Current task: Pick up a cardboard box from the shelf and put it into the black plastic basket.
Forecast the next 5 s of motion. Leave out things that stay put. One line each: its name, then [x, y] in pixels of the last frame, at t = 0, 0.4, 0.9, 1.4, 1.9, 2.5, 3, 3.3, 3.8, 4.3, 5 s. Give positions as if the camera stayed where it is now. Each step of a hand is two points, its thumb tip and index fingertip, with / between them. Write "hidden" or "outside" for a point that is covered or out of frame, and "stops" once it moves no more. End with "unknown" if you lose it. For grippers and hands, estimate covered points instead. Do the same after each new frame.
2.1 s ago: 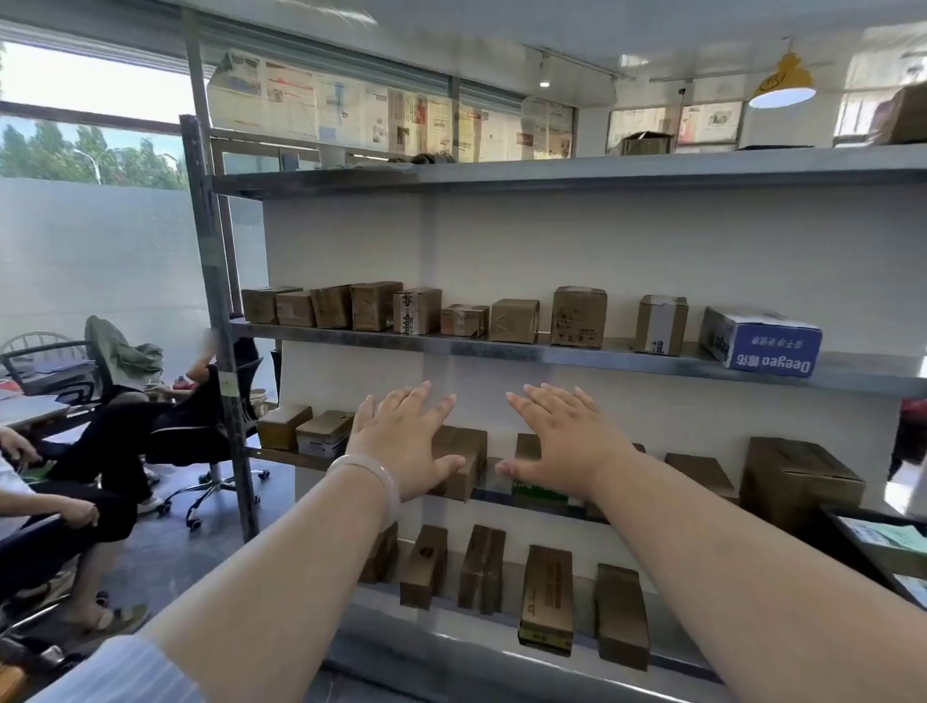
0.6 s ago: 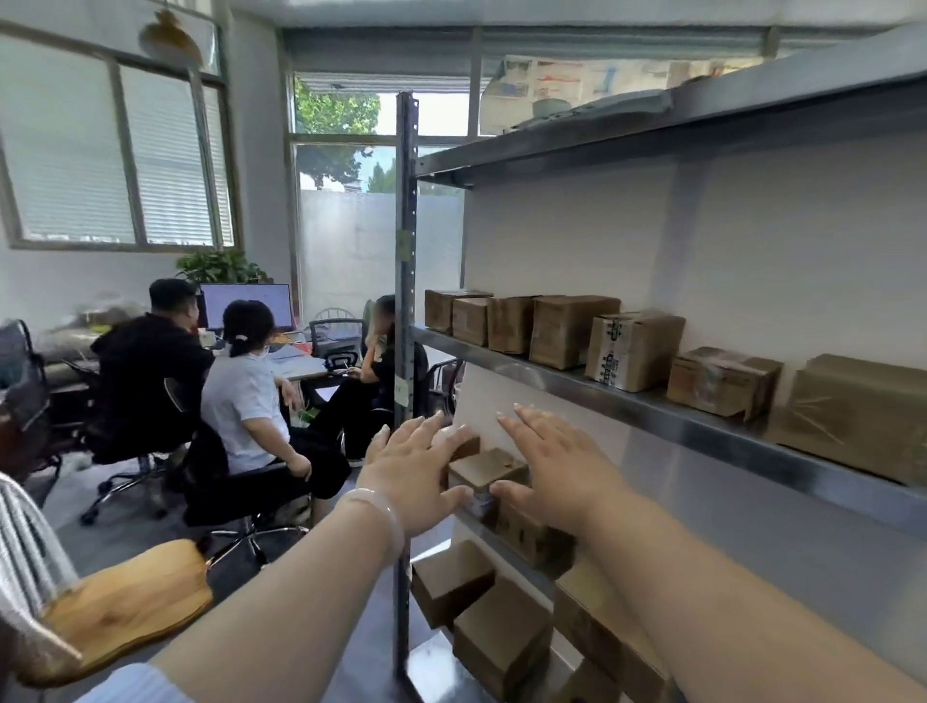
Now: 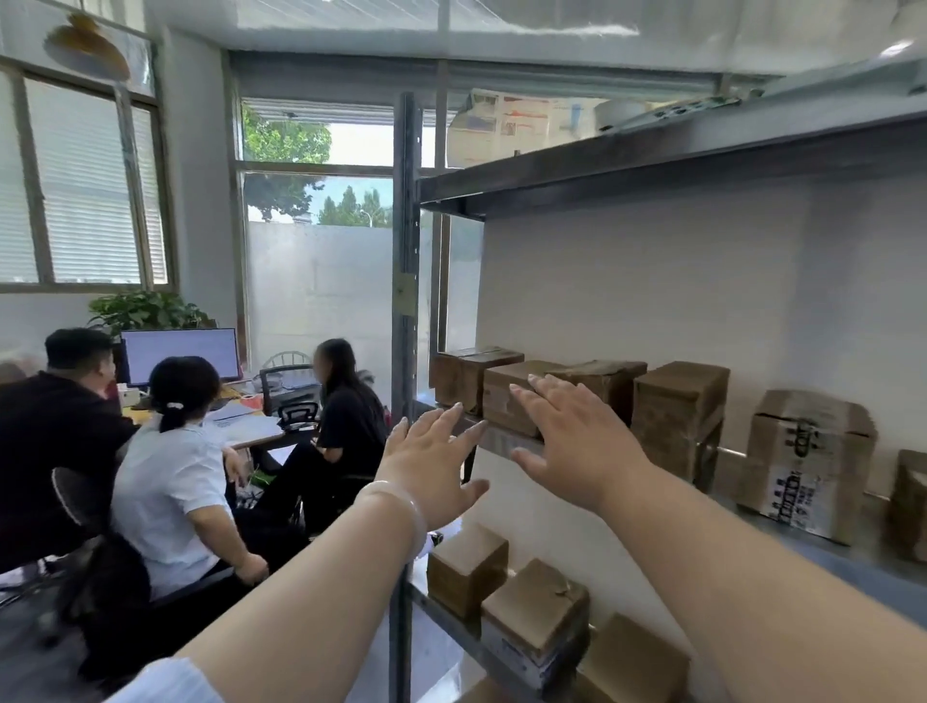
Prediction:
cardboard box with red stripe and blue note: [471, 377] [471, 377] [480, 370] [456, 351] [432, 312] [438, 311] [476, 322] [594, 414] hidden hidden hidden
left hand: [488, 473]/[484, 411] [463, 392]/[460, 352] [483, 373]/[479, 345] [460, 370]/[459, 342] [407, 328]/[401, 304] [444, 341]/[428, 303] [446, 342]/[461, 299] [581, 446]/[562, 367] unknown
right hand: [507, 442]/[512, 374] [480, 360]/[485, 324] [482, 362]/[495, 333] [475, 381]/[494, 353] [458, 324]/[458, 310] [445, 324]/[445, 302] [481, 354]/[501, 307] [559, 454]/[613, 394] unknown

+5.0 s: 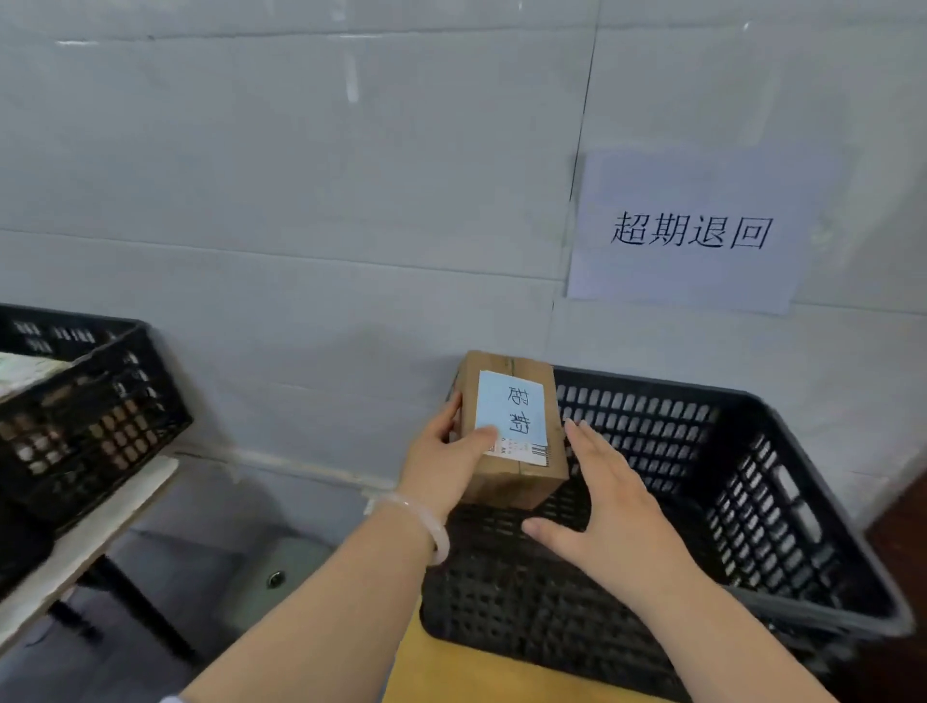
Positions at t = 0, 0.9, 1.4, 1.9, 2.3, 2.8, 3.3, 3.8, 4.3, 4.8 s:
cardboard box with red stripe and blue note: [507, 429] [507, 476] [511, 470] [503, 472] [503, 472] hidden hidden hidden hidden hidden
left hand: [495, 428]/[470, 390] [487, 478]/[476, 448] [526, 502]/[506, 450] [521, 442]/[511, 384] [245, 541]/[171, 442] unknown
right hand: [523, 519]/[573, 412] [557, 485]/[563, 438] [554, 483]/[556, 437] [532, 460]/[537, 398] [275, 576]/[262, 440] unknown

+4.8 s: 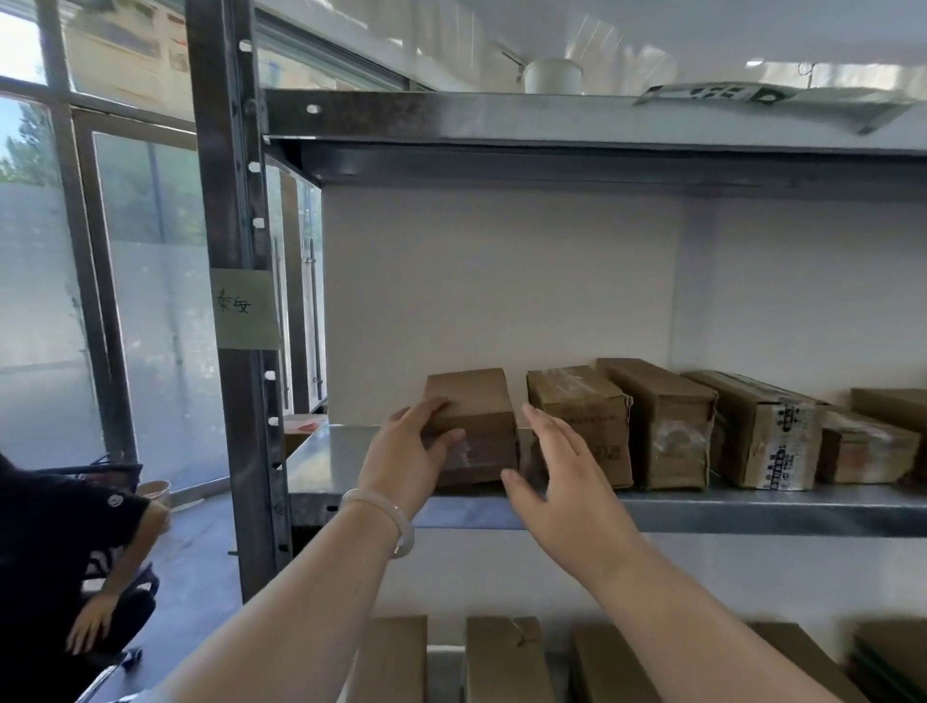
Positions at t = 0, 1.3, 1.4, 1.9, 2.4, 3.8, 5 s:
flat cardboard box with white label and red-printed tape: [471, 425] [441, 420] [440, 420] [419, 434] [428, 434] stops
cardboard box with blue note and barcode label: [582, 420] [582, 420] [582, 420] [582, 420] [582, 420] [561, 373] [675, 359]
left hand: [458, 428]/[445, 394] [429, 415]/[419, 375] [430, 417]/[415, 387] [387, 433]/[388, 381] [484, 405]/[479, 354] [556, 381]/[524, 357] [676, 421]/[618, 345]
right hand: [501, 469]/[524, 399] [450, 428]/[450, 371] [442, 436]/[438, 376] [446, 442]/[434, 400] [531, 379]/[536, 323] [595, 400]/[622, 349] [729, 410]/[769, 347]

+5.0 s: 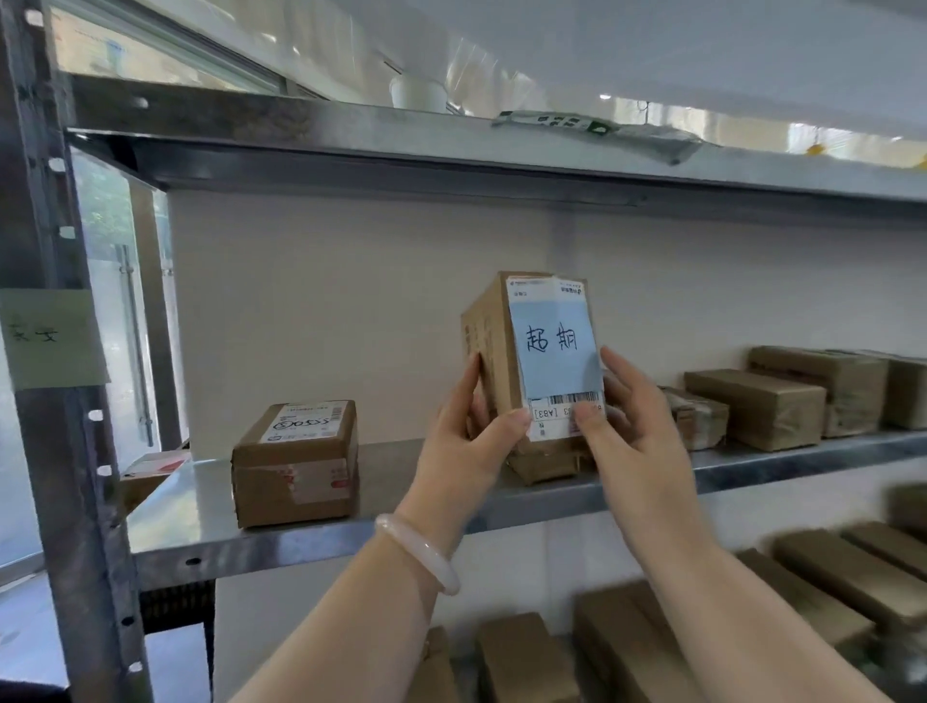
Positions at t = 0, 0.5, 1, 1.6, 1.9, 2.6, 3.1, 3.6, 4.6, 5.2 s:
cardboard box with blue note and barcode label: [533, 362] outside hidden hidden hidden hidden hidden hidden hidden hidden
left hand: [536, 419]/[486, 351] outside unknown
right hand: [578, 404]/[604, 347] outside unknown

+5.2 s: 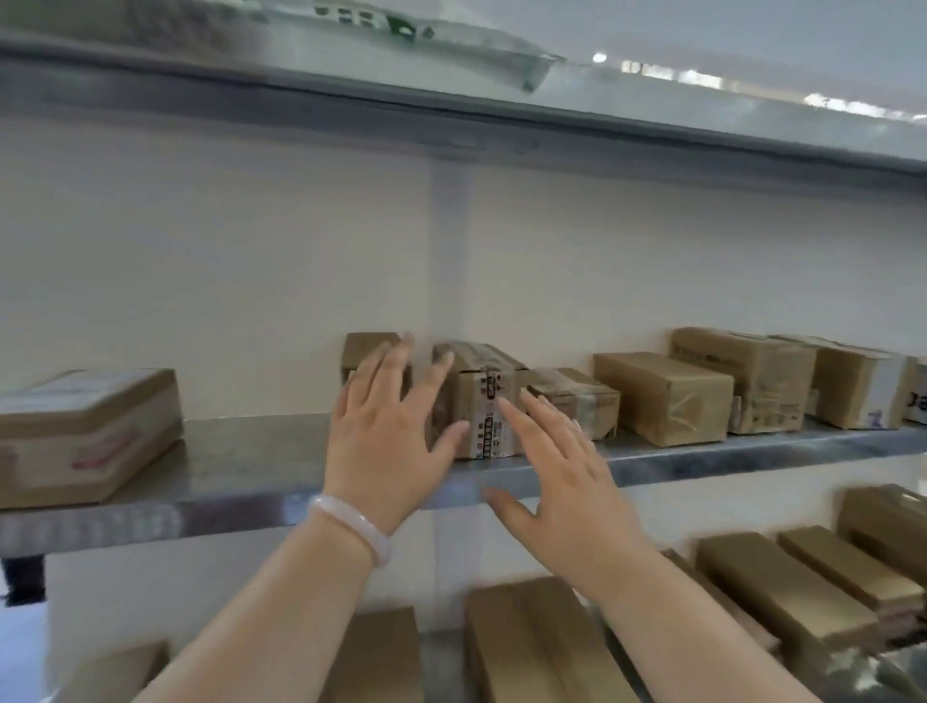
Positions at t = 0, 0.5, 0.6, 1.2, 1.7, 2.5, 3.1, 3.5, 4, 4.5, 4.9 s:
narrow cardboard box with clear tape and white label: [369, 355] [385, 392] [385, 394] [325, 363] [319, 364] [291, 405] stops
cardboard box with black-printed tape and green note: [479, 397] [479, 397] [479, 397] [479, 397] [479, 397] [479, 397] [484, 399] [480, 390] [464, 356] [455, 350] [453, 351]
left hand: [458, 423]/[437, 358] [415, 374]/[379, 349] [399, 374]/[374, 349] [272, 386]/[252, 342] [311, 374]/[278, 365] [289, 382]/[265, 336] [477, 380]/[458, 336] [475, 362]/[466, 354] [457, 359]/[427, 339] [431, 372]/[406, 337] [469, 373]/[415, 351]
right hand: [482, 483]/[499, 394] [448, 454]/[447, 387] [443, 465]/[441, 398] [362, 385]/[366, 351] [340, 388]/[349, 343] [305, 410]/[309, 334] [501, 348]/[524, 321] [501, 370]/[507, 338] [494, 366]/[506, 322] [492, 369]/[502, 340] [484, 377]/[483, 339]

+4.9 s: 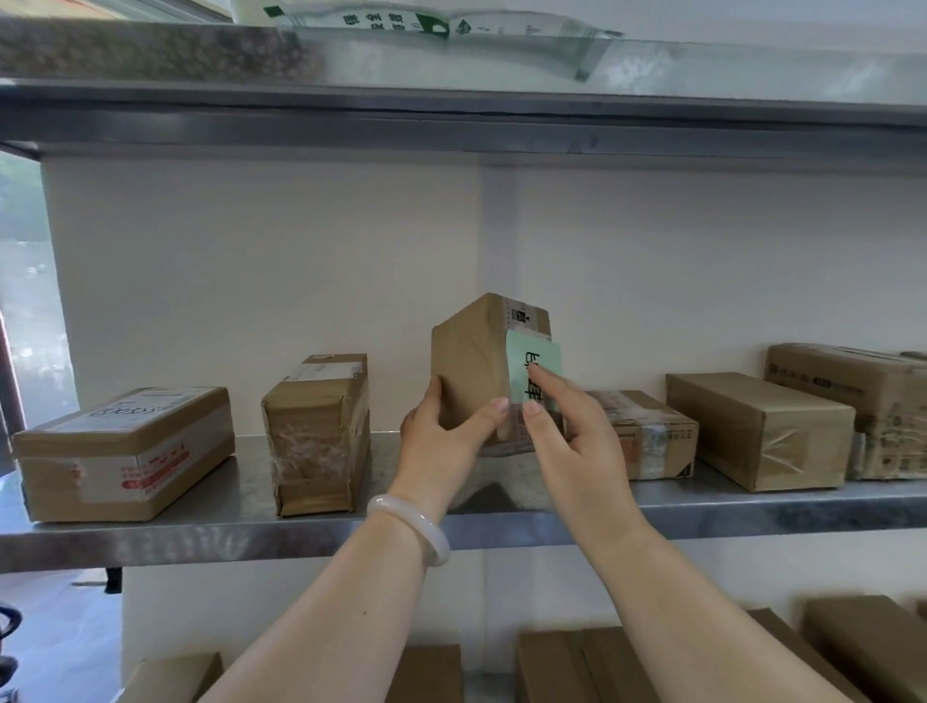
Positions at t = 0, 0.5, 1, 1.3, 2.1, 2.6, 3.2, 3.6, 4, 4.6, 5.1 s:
cardboard box with black-printed tape and green note: [495, 373] [531, 366] outside hidden hidden hidden hidden hidden hidden hidden hidden
left hand: [511, 399]/[454, 372] [533, 396]/[501, 360] outside unknown
right hand: [527, 404]/[527, 361] [557, 420]/[588, 361] outside unknown

